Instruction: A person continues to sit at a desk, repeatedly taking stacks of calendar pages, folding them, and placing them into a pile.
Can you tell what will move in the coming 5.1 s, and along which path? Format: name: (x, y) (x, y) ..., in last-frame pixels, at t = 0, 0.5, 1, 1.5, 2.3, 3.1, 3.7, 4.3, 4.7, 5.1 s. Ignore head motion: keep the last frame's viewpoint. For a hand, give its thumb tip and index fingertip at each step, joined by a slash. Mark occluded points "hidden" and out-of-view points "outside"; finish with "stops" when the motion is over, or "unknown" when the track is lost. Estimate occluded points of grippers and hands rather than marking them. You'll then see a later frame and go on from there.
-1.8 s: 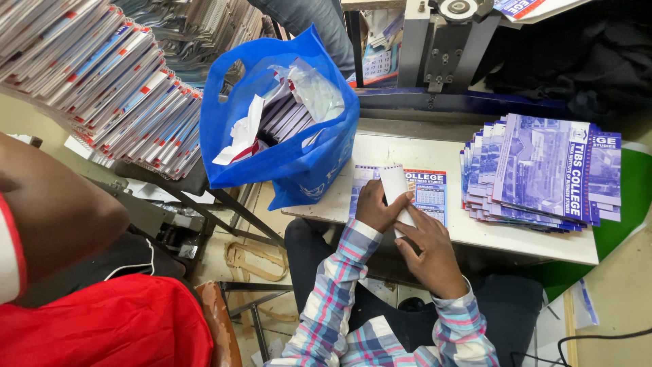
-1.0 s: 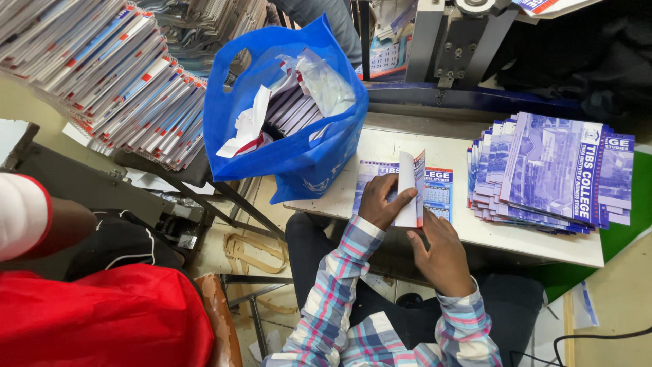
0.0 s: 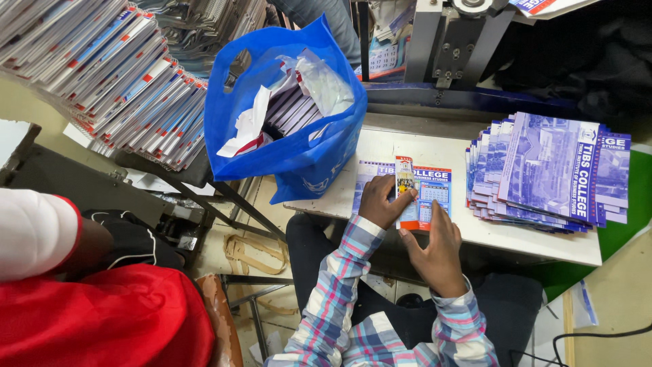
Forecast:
purple calendar page set: (397, 191) (396, 191) (403, 193) (398, 191) (398, 193) (406, 192) (406, 179) (417, 147) (405, 126) (437, 208)
left hand: (419, 200)/(403, 199) (421, 200)/(403, 200) (422, 199)/(404, 201) (419, 194)/(404, 200) (417, 194)/(403, 199) (418, 209)/(415, 192) (401, 204)/(415, 186) (401, 169)/(403, 162) (383, 163)/(391, 151) (434, 260)/(444, 221)
right hand: (404, 236)/(436, 209) (418, 231)/(449, 208) (429, 230)/(443, 207) (406, 236)/(411, 214) (417, 236)/(423, 209) (424, 238)/(418, 231) (431, 236)/(424, 222) (423, 239)/(422, 219) (422, 236)/(423, 219) (475, 227)/(467, 219)

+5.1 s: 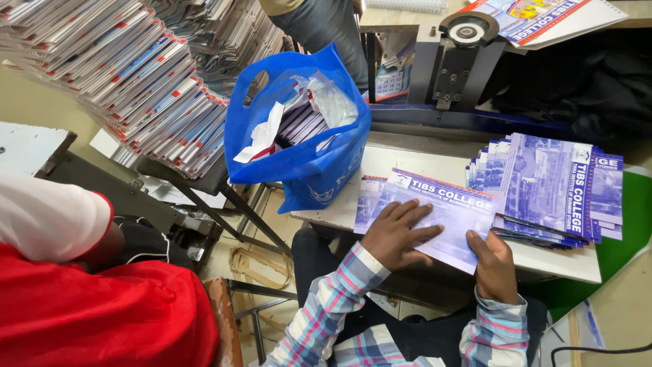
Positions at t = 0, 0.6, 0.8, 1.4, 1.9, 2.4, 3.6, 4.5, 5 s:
purple calendar page set: (436, 217) (430, 216) (430, 216) (543, 187) (562, 174) (550, 173) stops
purple calendar page set: (371, 204) (371, 204) (371, 204) (371, 204) (371, 204) (371, 204) (403, 200) (399, 200) (394, 200)
left hand: (432, 264)/(441, 228) (395, 215)/(395, 206) (396, 214)/(395, 209) (416, 198)/(411, 183) (410, 202)/(412, 198) (411, 203)/(414, 198) (425, 211)/(417, 199) (426, 209)/(415, 192) (423, 209)/(413, 191)
right hand: (471, 234)/(464, 227) (463, 238)/(455, 228) (464, 236)/(454, 236) (568, 231)/(576, 223) (610, 196)/(619, 185) (467, 238)/(466, 224) (447, 224)/(446, 211) (414, 239)/(423, 213) (406, 239)/(423, 206)

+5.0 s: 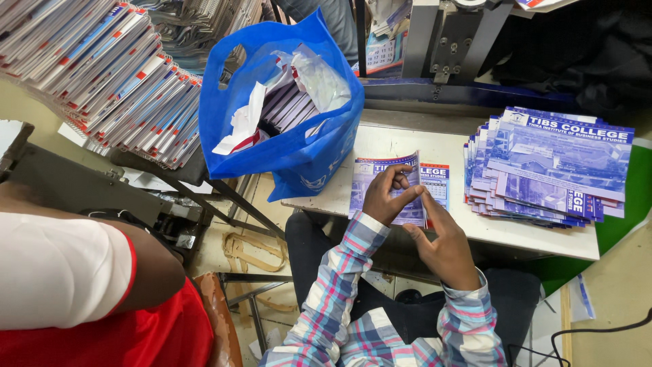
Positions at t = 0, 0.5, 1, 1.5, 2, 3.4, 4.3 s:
left hand: (423, 197)/(411, 177) (416, 193)/(411, 176) (404, 191)/(408, 173) (401, 193)/(408, 180) (408, 186)/(406, 181) (407, 189)/(405, 185) (427, 215)/(420, 192)
right hand: (407, 231)/(423, 195) (422, 224)/(425, 196) (440, 217)/(437, 194) (398, 220)/(417, 189) (408, 223)/(425, 190) (410, 223)/(410, 204) (424, 229)/(417, 221)

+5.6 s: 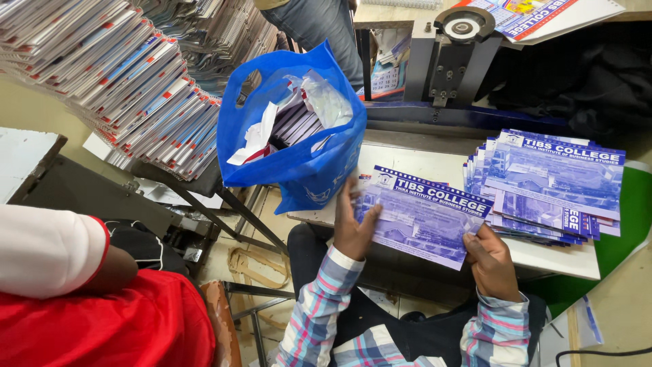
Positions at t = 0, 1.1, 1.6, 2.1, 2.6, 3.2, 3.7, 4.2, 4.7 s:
purple calendar page set: (422, 216) (545, 189) (554, 173) (549, 177) (546, 178) (542, 177) (533, 176) stops
left hand: (388, 215)/(364, 187) (400, 198)/(399, 193) (403, 204)/(406, 200) (426, 208)/(426, 201) (506, 175)/(470, 171) (505, 168)/(462, 168) (514, 179)/(468, 170) (515, 185)/(466, 169) (499, 167)/(471, 161)
right hand: (465, 240)/(461, 220) (539, 236)/(550, 217) (541, 202)/(547, 190) (641, 226)/(635, 226) (631, 188)/(589, 186) (591, 177)/(580, 186) (571, 169)/(561, 181) (570, 174)/(569, 179) (585, 169)/(565, 178)

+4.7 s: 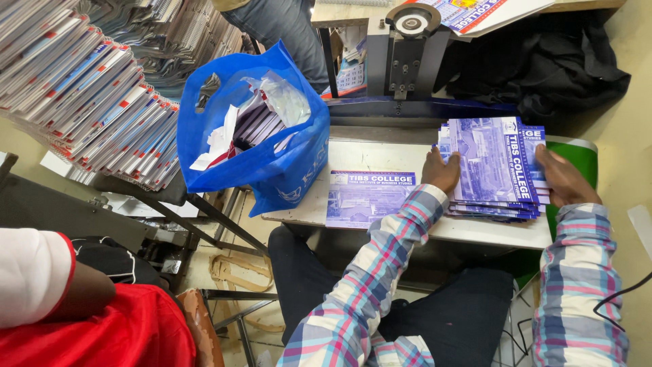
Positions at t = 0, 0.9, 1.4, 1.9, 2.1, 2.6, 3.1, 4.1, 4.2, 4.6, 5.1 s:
purple calendar page set: (370, 199) (370, 199) (370, 199) (370, 199) (370, 199) (364, 189) (358, 190) (359, 190) (366, 189) (368, 191) (360, 187)
left hand: (459, 152)/(435, 148) (453, 148)/(438, 151) (458, 148)/(438, 138) (378, 160)/(379, 158) (382, 176)/(383, 173) (405, 190)/(390, 176) (394, 190)/(384, 176) (393, 190)/(385, 173) (397, 193)/(389, 176) (392, 234)/(393, 206) (374, 214)/(384, 195)
right hand: (535, 147)/(519, 157) (533, 156)/(524, 151) (556, 154)/(567, 150) (430, 215)/(427, 203) (415, 215)/(425, 204) (404, 221)/(404, 204) (398, 221)/(415, 207) (394, 221)/(400, 198) (400, 218)/(402, 194) (406, 217)/(407, 195) (414, 217)/(403, 204)

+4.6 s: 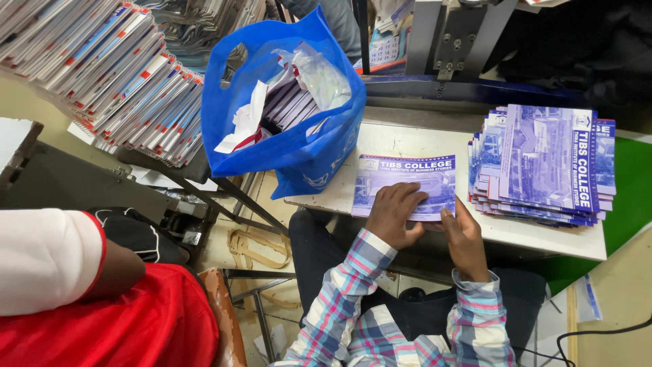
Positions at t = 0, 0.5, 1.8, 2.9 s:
purple calendar page set: (404, 187) (397, 181) (437, 201) (557, 158)
left hand: (424, 232)/(428, 202) (407, 210)/(420, 190) (397, 198)/(388, 175) (404, 185)/(405, 181)
right hand: (443, 216)/(445, 192) (454, 218)/(439, 201) (481, 226)/(480, 227) (462, 235)/(462, 215)

